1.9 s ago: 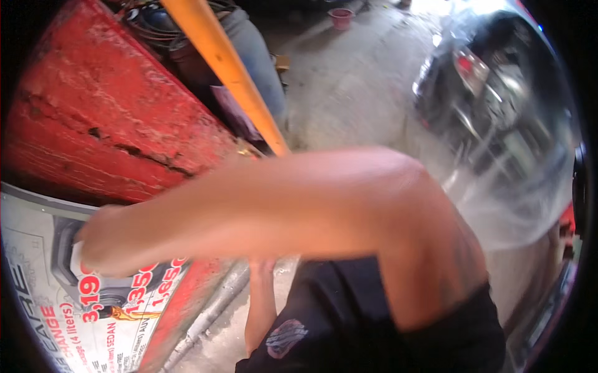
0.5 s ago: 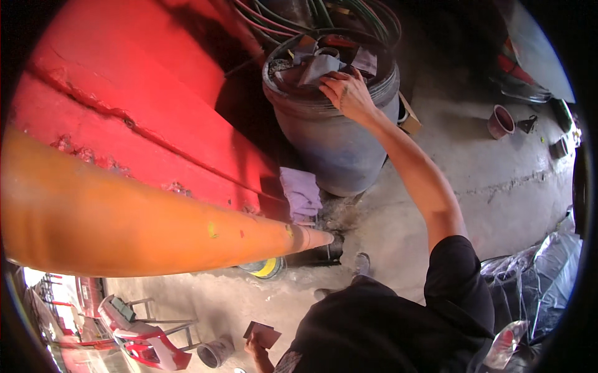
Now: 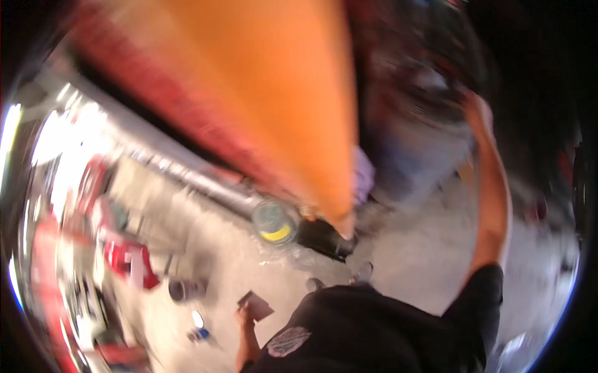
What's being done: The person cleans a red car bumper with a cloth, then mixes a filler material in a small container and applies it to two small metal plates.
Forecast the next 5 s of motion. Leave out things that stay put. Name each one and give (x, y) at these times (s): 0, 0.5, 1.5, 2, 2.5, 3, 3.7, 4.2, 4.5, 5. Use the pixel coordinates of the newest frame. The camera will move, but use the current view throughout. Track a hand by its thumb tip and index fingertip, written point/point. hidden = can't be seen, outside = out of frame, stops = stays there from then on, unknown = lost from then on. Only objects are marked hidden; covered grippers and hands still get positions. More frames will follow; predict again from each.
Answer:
light gray metal plate: (256, 306) (254, 315) (245, 372) (153, 329) (128, 318) (117, 301) (109, 271) (107, 261) (107, 255) (107, 253)
dark gray metal plate: (246, 297) (246, 307) hidden hidden (126, 316) (114, 298) (109, 266) (107, 255) (107, 250) (108, 248)
sanding block wrapped in sandpaper: hidden hidden (154, 310) (137, 325) (124, 316) (111, 292) (108, 264) (113, 250) stops
left hand: (247, 301)/(250, 303) (245, 310)/(250, 311) outside (150, 331)/(150, 329) (128, 319)/(128, 318) (114, 299)/(116, 299) (108, 269)/(109, 269) (106, 258)/(107, 257) (104, 252)/(105, 252) (104, 249)/(105, 248)
right hand: (465, 99)/(465, 95) (476, 199)/(478, 188) (153, 305)/(154, 304) (137, 318)/(135, 319) (127, 319)/(122, 315) (112, 290)/(110, 289) (109, 268)/(108, 261) (115, 254)/(111, 248) (116, 253)/(112, 247) (113, 248)/(114, 244)

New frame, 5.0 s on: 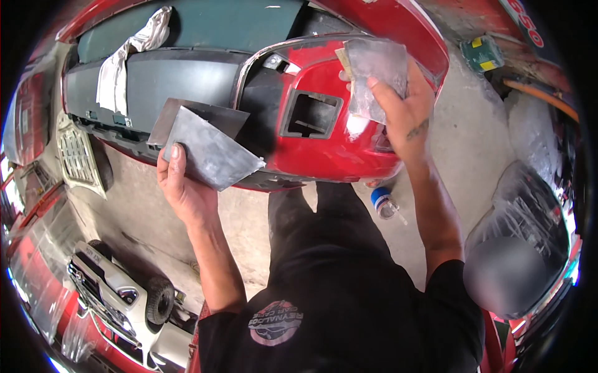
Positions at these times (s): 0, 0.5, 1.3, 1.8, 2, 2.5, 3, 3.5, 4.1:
light gray metal plate: (211, 151) (214, 148) (219, 142) (210, 146) stops
dark gray metal plate: (204, 119) (209, 115) (217, 109) (212, 116) (212, 116) (215, 117) stops
sanding block wrapped in sandpaper: (374, 79) (359, 88) (338, 77) (334, 81) (335, 81) (335, 81) (329, 64) (325, 88) (331, 80)
right hand: (377, 80)/(369, 55) (367, 78)/(355, 60) (325, 73)/(336, 47) (320, 73)/(338, 60) (320, 73)/(336, 59) (322, 76)/(339, 68) (308, 55)/(328, 47) (319, 80)/(334, 78) (315, 62)/(332, 47)

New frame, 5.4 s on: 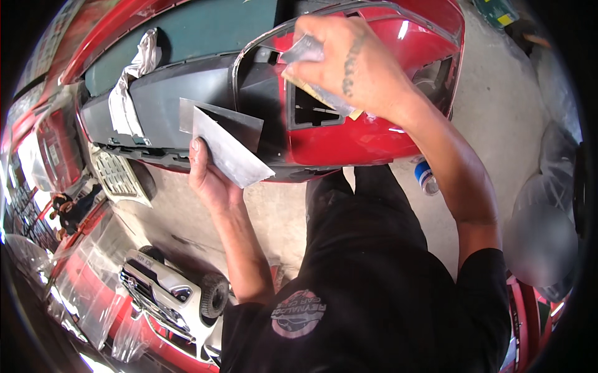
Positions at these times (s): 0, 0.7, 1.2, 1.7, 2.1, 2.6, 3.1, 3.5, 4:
sanding block wrapped in sandpaper: (318, 76) (321, 67) (314, 76) (320, 64) (315, 81) (332, 57) (321, 63) (316, 80) (335, 63)
right hand: (295, 68)/(305, 46) (298, 49)/(319, 45) (288, 56)/(298, 32) (295, 50)/(316, 40) (290, 55)/(309, 49) (297, 37)/(314, 33) (293, 43)/(312, 38) (287, 64)/(301, 59) (301, 48)/(312, 27)

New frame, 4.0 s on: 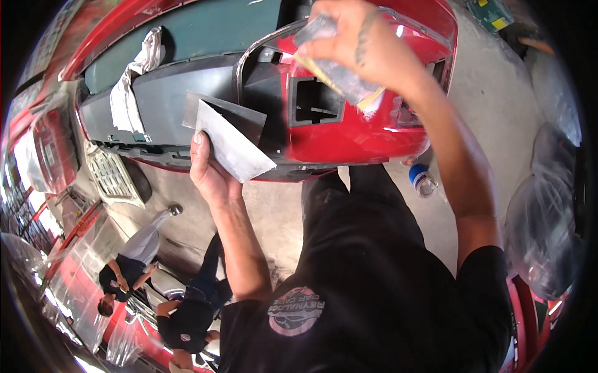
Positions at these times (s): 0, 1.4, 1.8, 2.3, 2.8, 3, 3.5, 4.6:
light gray metal plate: (232, 145) (224, 150) (217, 169) (230, 202) (274, 212) (277, 227) (259, 233) (384, 300)
dark gray metal plate: (230, 116) (223, 121) (220, 145) (233, 177) (280, 190) (280, 195) (290, 252) (391, 302)
sanding block wrapped in sandpaper: (338, 63) hidden (308, 93) (195, 55) stops
left hand: (196, 139)/(204, 119) (191, 142)/(197, 122) (181, 162)/(190, 143) (197, 199)/(205, 183) (247, 202)/(256, 177) (247, 215)/(257, 198) (253, 230)/(248, 223) (385, 309)/(400, 287)
right hand: (307, 48)/(318, 30) (334, 141)/(307, 87) (278, 58)/(279, 41) (206, 39)/(219, 21) (307, 212)/(288, 182) (301, 216)/(293, 190) (295, 263)/(301, 245) (383, 306)/(394, 299)

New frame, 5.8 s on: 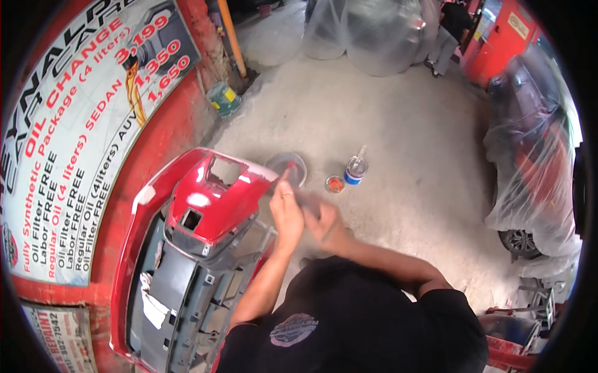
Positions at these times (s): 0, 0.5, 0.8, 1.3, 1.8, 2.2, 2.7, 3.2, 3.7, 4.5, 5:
light gray metal plate: (293, 198) (297, 189) (299, 184) (303, 173) (302, 177) (312, 182) (316, 172) (316, 164) (370, 155) (373, 135) (380, 155)
dark gray metal plate: (309, 202) (309, 196) (310, 191) (316, 168) (317, 177) (327, 193) (330, 172) (330, 176) (375, 167) (382, 158) (412, 157)
left hand: (287, 184)/(290, 171) (288, 181)/(290, 167) (289, 176)/(292, 165) (296, 177)/(295, 165) (297, 178)/(300, 169) (309, 179)/(311, 168) (309, 171)/(310, 162) (309, 164)/(311, 157) (367, 151)/(366, 148) (368, 133)/(364, 126) (380, 147)/(386, 147)
right hand: (305, 206)/(300, 187) (308, 193)/(304, 175) (309, 190)/(303, 173) (314, 185)/(310, 167) (317, 190)/(312, 173) (330, 193)/(325, 176) (326, 182)/(323, 163) (332, 180)/(331, 163) (372, 173)/(379, 153) (392, 162)/(395, 148) (415, 171)/(419, 157)

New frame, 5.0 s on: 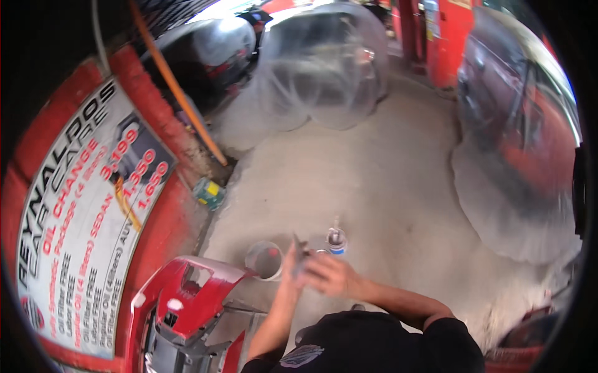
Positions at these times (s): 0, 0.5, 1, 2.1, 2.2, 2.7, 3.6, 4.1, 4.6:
light gray metal plate: (298, 254) (295, 265) (293, 274) (291, 282) (295, 295) (293, 280) (304, 275) (317, 277) (328, 276)
dark gray metal plate: (305, 263) (300, 247) (302, 258) (326, 252) (324, 251) (299, 237) (314, 242) (330, 243) (325, 238)
left hand: (295, 247)/(306, 242) (289, 246)/(300, 242) (295, 253)/(305, 249) (271, 262)/(285, 259) (280, 268)/(294, 267) (279, 252)/(289, 257) (296, 251)/(304, 257) (310, 252)/(318, 259) (312, 251)/(319, 263)
right hand: (316, 273)/(307, 264) (309, 271)/(292, 261) (305, 287)/(288, 284) (337, 255)/(317, 253) (333, 255)/(314, 251) (332, 263)/(329, 255) (353, 272)/(363, 278) (354, 263)/(349, 266) (340, 286)/(342, 282)

